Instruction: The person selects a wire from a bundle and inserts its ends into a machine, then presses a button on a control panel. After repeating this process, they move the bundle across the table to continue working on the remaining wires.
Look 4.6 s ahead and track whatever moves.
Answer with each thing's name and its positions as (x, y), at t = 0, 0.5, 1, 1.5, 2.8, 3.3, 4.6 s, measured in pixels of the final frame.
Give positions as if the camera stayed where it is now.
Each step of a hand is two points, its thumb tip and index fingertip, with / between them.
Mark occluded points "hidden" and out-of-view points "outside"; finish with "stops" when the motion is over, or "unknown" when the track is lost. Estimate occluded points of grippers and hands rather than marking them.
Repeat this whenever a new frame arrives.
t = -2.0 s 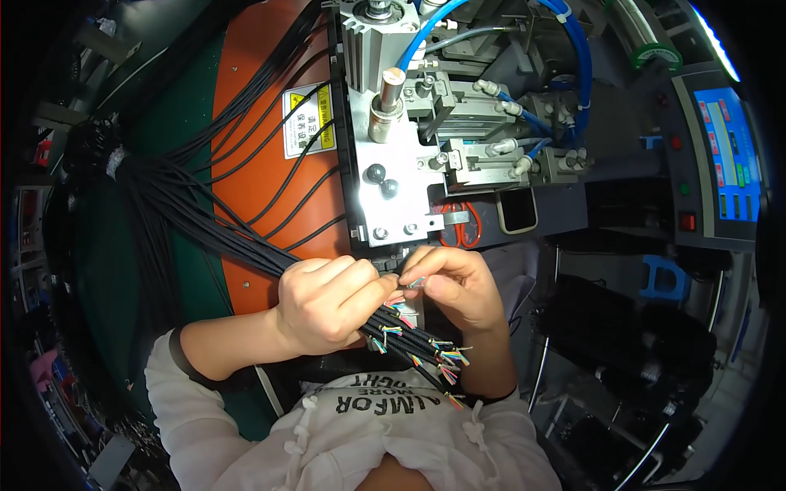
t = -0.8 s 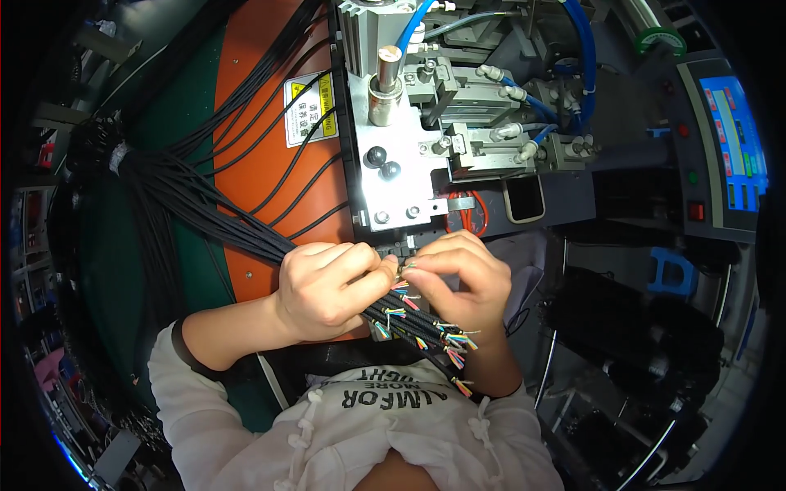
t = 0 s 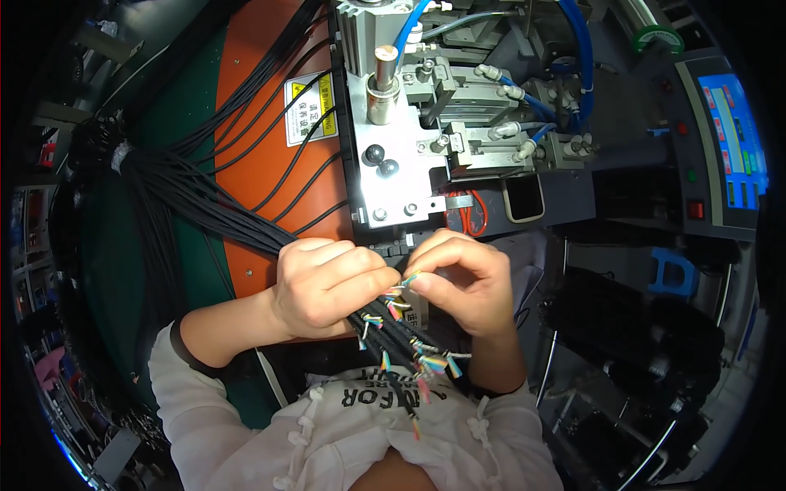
black cable with colored wire ends: (403, 282) (414, 250) (409, 247) (408, 240) (368, 232) (314, 220) (314, 220)
black cable with colored wire ends: hidden hidden hidden hidden hidden (423, 264) (394, 260)
left hand: (389, 296)/(385, 272) (381, 273)/(399, 250) (379, 277)/(405, 252) (381, 270)/(406, 245) (362, 263)/(372, 244) (385, 273)/(401, 246) (389, 275)/(379, 261)
right hand: (408, 285)/(413, 273) (424, 259)/(430, 252) (427, 242)/(435, 244) (425, 234)/(433, 238) (440, 230)/(443, 224) (410, 281)/(417, 267) (396, 263)/(403, 249)

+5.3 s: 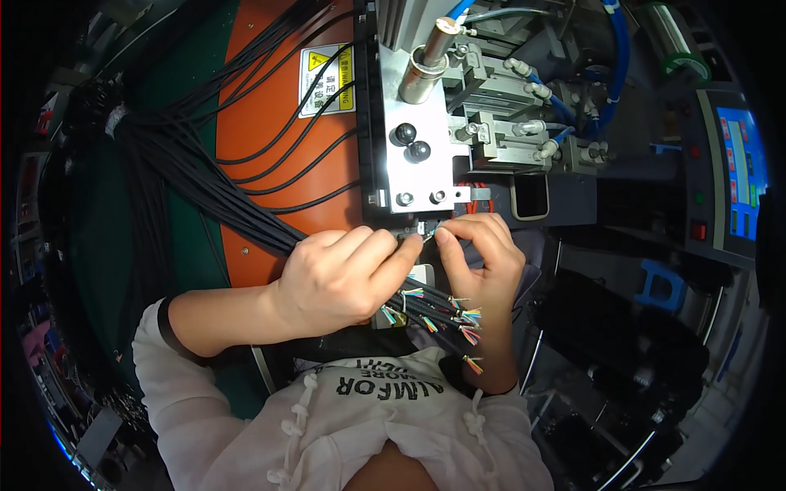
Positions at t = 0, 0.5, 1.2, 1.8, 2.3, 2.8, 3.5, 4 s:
black cable with colored wire ends: (426, 239) (417, 231) (413, 220) (409, 227) (321, 198) stops
black cable with colored wire ends: hidden hidden hidden hidden (437, 263) (412, 270) (416, 258) (406, 270)
left hand: (383, 262)/(407, 240) (382, 261)/(407, 238) (381, 248)/(408, 228) (371, 254)/(383, 232) (402, 276)/(420, 248) (396, 282)/(390, 271) (401, 273)/(398, 254) (394, 273)/(382, 268)
right hand: (437, 234)/(446, 233) (434, 229)/(442, 233) (427, 221)/(437, 221) (440, 219)/(440, 218) (425, 275)/(440, 258) (423, 282)/(423, 266) (415, 262)/(426, 244) (405, 270)/(424, 261)

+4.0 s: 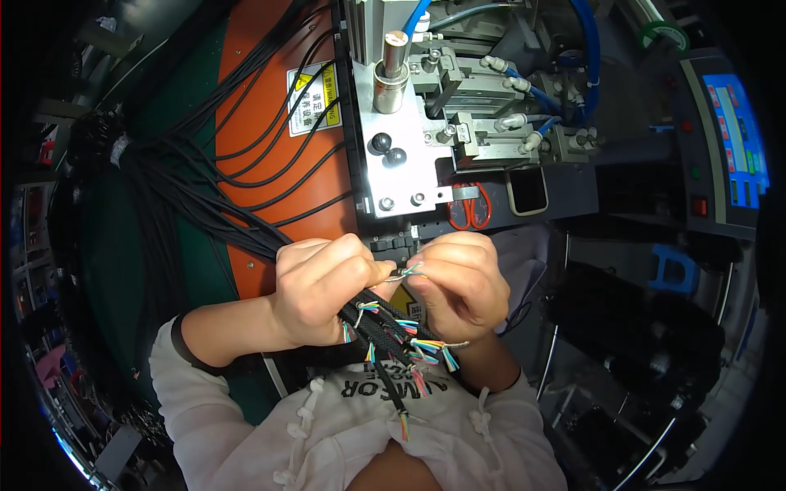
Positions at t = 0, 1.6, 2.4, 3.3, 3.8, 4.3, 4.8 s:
bundle of black cables: (231, 228) (239, 235) (237, 240) (233, 236) (217, 236) (221, 231) (225, 237)
black cable with colored wire ends: (399, 273) (413, 231) (409, 230) (389, 226) (316, 212) stops
black cable with colored wire ends: hidden hidden hidden hidden hidden (438, 241) (405, 257)
left hand: (390, 276)/(376, 272) (391, 260)/(408, 240) (376, 260)/(397, 233) (356, 257)/(372, 224) (341, 270)/(361, 241) (382, 283)/(396, 237) (383, 292)/(391, 245)
right hand: (399, 272)/(416, 262) (431, 230)/(437, 231) (426, 225)/(432, 227) (433, 231)/(433, 221) (380, 290)/(376, 265) (446, 258)/(459, 245) (401, 272)/(415, 256)

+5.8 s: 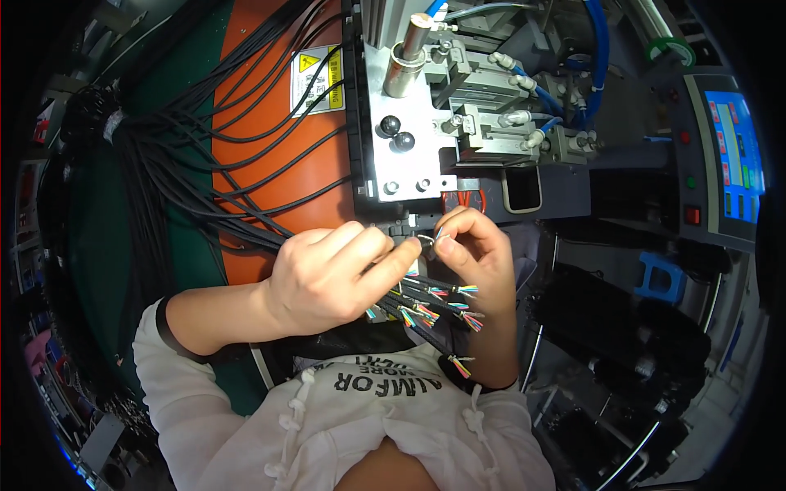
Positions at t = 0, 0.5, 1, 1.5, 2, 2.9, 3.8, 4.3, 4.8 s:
black cable with colored wire ends: (425, 242) (412, 220) (413, 219) (410, 218) (406, 214) (317, 194) stops
black cable with colored wire ends: hidden hidden hidden hidden hidden (422, 256) (399, 245) (403, 254) (407, 260)
left hand: (380, 264)/(404, 243) (376, 258)/(395, 227) (380, 249)/(413, 221) (379, 248)/(412, 221) (375, 244)/(392, 224) (393, 273)/(403, 245) (386, 273)/(392, 243) (387, 277)/(393, 246) (386, 273)/(393, 250)
right hand: (430, 244)/(441, 247) (426, 222)/(433, 228) (418, 222)/(428, 225) (421, 217)/(428, 221) (419, 212)/(426, 210) (415, 268)/(423, 246) (404, 263)/(413, 242) (406, 259)/(420, 245) (416, 261)/(425, 249)

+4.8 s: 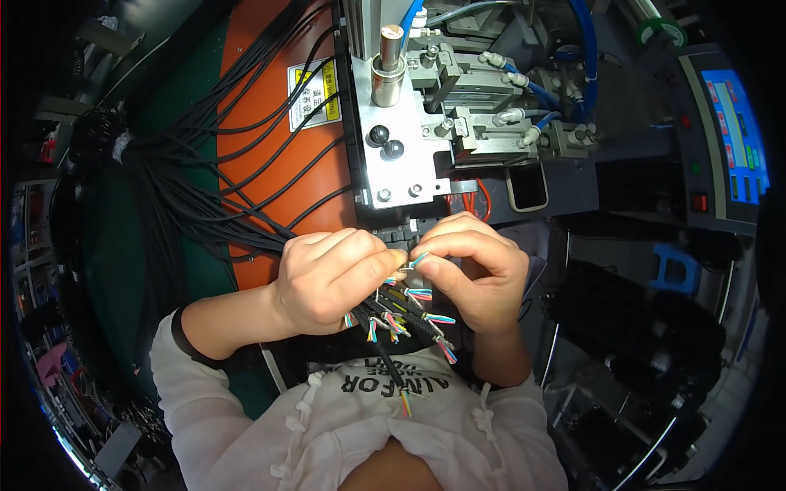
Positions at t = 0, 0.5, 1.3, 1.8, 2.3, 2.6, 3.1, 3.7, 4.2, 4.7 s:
black cable with colored wire ends: (408, 264) (424, 236) (415, 226) (409, 218) (405, 226) (374, 217) (318, 200) stops
black cable with colored wire ends: hidden hidden hidden hidden hidden hidden (419, 258) (398, 238) (399, 254) (421, 247)
left hand: (388, 278)/(393, 254) (384, 265)/(405, 237) (387, 257)/(407, 231) (387, 255)/(397, 234) (376, 256)/(388, 233) (373, 254)/(382, 236) (396, 272)/(401, 254) (398, 265)/(391, 245) (392, 273)/(388, 253) (393, 275)/(408, 243)
right hand: (416, 264)/(424, 253) (433, 238)/(439, 233) (429, 222)/(436, 225) (424, 219)/(432, 215) (425, 223)/(429, 221) (425, 254)/(431, 243) (416, 271)/(425, 252) (406, 253)/(411, 238) (402, 257)/(410, 245) (433, 252)/(437, 243)

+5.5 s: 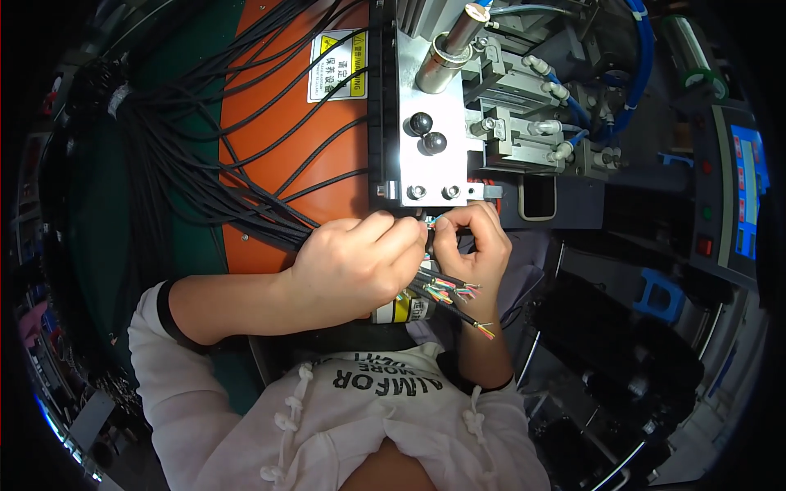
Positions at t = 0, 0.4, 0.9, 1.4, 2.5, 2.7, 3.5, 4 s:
black cable with colored wire ends: (427, 222) (424, 217) (417, 222) (332, 189) stops
black cable with colored wire ends: hidden hidden hidden (446, 282) (428, 251) stops
left hand: (393, 252)/(418, 228) (393, 245)/(420, 224) (377, 247)/(390, 230) (384, 272)/(404, 244) (399, 268)/(398, 254) (404, 263)/(398, 254) (412, 266)/(426, 243) (406, 272)/(415, 247)
right hand: (439, 219)/(447, 225) (443, 214)/(450, 217) (434, 218)/(436, 212) (440, 303)/(460, 275) (474, 246)/(425, 243) (457, 248)/(421, 239) (451, 250)/(455, 225) (435, 258)/(447, 247)

